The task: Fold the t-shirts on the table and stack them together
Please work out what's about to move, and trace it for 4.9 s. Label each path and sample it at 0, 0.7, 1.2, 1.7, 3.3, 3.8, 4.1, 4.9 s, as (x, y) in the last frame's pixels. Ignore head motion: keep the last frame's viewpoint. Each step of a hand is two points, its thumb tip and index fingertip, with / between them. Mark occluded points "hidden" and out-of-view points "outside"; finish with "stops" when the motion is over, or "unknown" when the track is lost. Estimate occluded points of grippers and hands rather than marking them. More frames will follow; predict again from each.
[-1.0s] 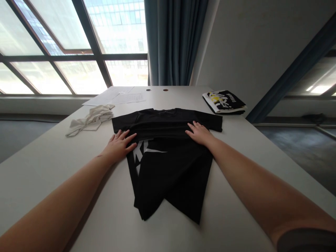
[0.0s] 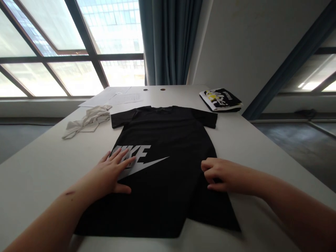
black Nike t-shirt: (164, 155) (169, 161) stops
left hand: (128, 189)/(136, 157) (144, 165)/(146, 149) (133, 149)/(135, 139) unknown
right hand: (209, 186)/(217, 188) (194, 166)/(187, 149) (200, 149)/(194, 138) (216, 123)/(215, 124) (185, 135)/(181, 125) stops

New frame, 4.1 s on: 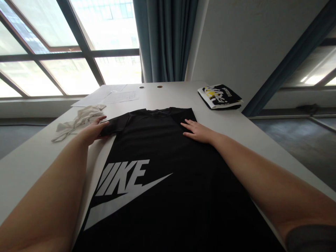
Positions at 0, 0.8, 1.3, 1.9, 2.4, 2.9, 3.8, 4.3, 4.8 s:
black Nike t-shirt: (164, 164) (163, 163) (162, 162) (165, 162) (159, 167) (155, 171) (164, 161) (171, 160) (174, 158)
left hand: (110, 124)/(108, 121) (140, 134)/(140, 125) (140, 132)/(138, 123) (119, 153)/(115, 141) (112, 166)/(108, 169) (90, 212)/(85, 215) (140, 228)/(151, 201) (137, 237)/(157, 204) (226, 235)/(237, 228)
right hand: (182, 134)/(179, 124) (182, 134)/(179, 124) (182, 133)/(179, 123) (182, 131)/(180, 122) (152, 122)/(153, 121) (124, 124)/(124, 117) (154, 116)/(154, 113) (172, 112)/(174, 110) (191, 112)/(189, 113)

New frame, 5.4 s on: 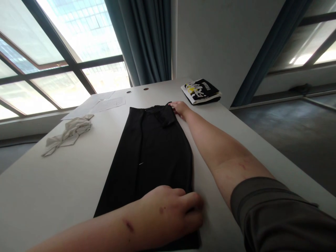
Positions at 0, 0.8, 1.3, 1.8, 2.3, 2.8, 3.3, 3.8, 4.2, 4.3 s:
black Nike t-shirt: (153, 157) (139, 160) (136, 163) (132, 165) (132, 167) (132, 199) (144, 174) stops
left hand: (195, 221)/(191, 222) (138, 233)/(132, 239) (125, 242)/(137, 241) (83, 244)/(110, 212) (85, 236)/(107, 212) outside (112, 193)/(115, 185) (117, 192)/(118, 184) (121, 210)/(128, 185) (122, 205)/(129, 182)
right hand: (171, 105)/(167, 105) (145, 117)/(143, 116) (147, 129)/(143, 123) (176, 231)/(148, 229) (166, 218)/(142, 216) outside (173, 181)/(176, 182) (168, 205)/(149, 187) (164, 221)/(148, 197) (164, 219)/(147, 195)

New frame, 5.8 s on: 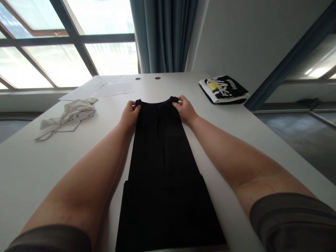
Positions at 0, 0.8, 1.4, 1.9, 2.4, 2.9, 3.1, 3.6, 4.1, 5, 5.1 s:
black Nike t-shirt: (164, 168) (165, 178) (165, 177) (162, 168) (164, 155) (180, 218) (177, 211) (170, 201) (175, 200) (174, 196) (174, 199)
left hand: (140, 107)/(137, 106) (140, 136)/(146, 130) (148, 148)/(152, 137) (134, 215)/(152, 209) (129, 183)/(137, 176) (118, 204)/(126, 199) (132, 181)/(133, 181) (133, 170)/(134, 168) (158, 202)/(162, 184) (164, 182)/(161, 161) (176, 180)/(170, 159)
right hand: (172, 103)/(175, 103) (182, 136)/(172, 128) (179, 143)/(171, 132) (201, 203)/(178, 196) (205, 191)/(186, 181) (240, 213)/(218, 203) (206, 177)/(202, 177) (198, 174)/(190, 162) (182, 178)/(175, 162) (188, 170)/(184, 165) (190, 171)/(186, 166)

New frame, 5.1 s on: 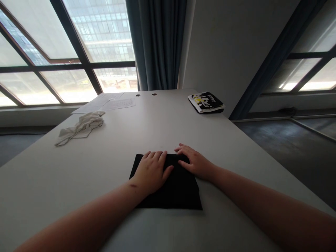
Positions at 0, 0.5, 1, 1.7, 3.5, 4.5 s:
black Nike t-shirt: (169, 182) (166, 184) (165, 191) (163, 184) (206, 98) (208, 98)
left hand: (169, 167)/(165, 153) (164, 164)/(168, 156) (167, 164)/(161, 168) (159, 155)/(156, 161) (154, 154)/(153, 159) (98, 134)/(90, 132)
right hand: (180, 161)/(177, 158) (180, 163)/(181, 161) (181, 163)/(181, 163) (180, 172)/(171, 162) (213, 105)/(216, 100) (171, 153)/(169, 142)

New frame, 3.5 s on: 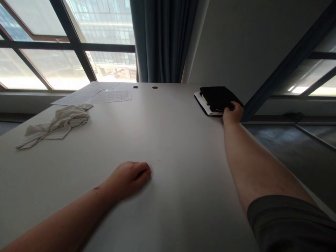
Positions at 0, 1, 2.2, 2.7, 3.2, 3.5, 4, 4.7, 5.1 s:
white t-shirt: (59, 122) (59, 122) (127, 135) (135, 140) (147, 140) (152, 158) (149, 179) (151, 211) (154, 198)
left hand: (149, 172)/(146, 178) (78, 135)/(69, 130) (144, 160)/(146, 148) (138, 172)/(140, 170) (149, 181)/(146, 175) (163, 206)/(146, 214) (139, 162)/(140, 148) (134, 153)/(133, 148) (98, 138)/(95, 137)
right hand: (227, 107)/(231, 100) (171, 168)/(169, 152) (167, 173)/(160, 161) (180, 152)/(177, 152) (207, 142)/(203, 141) (211, 157)/(209, 157) (177, 173)/(169, 171) (162, 192)/(159, 192) (168, 146)/(169, 145)

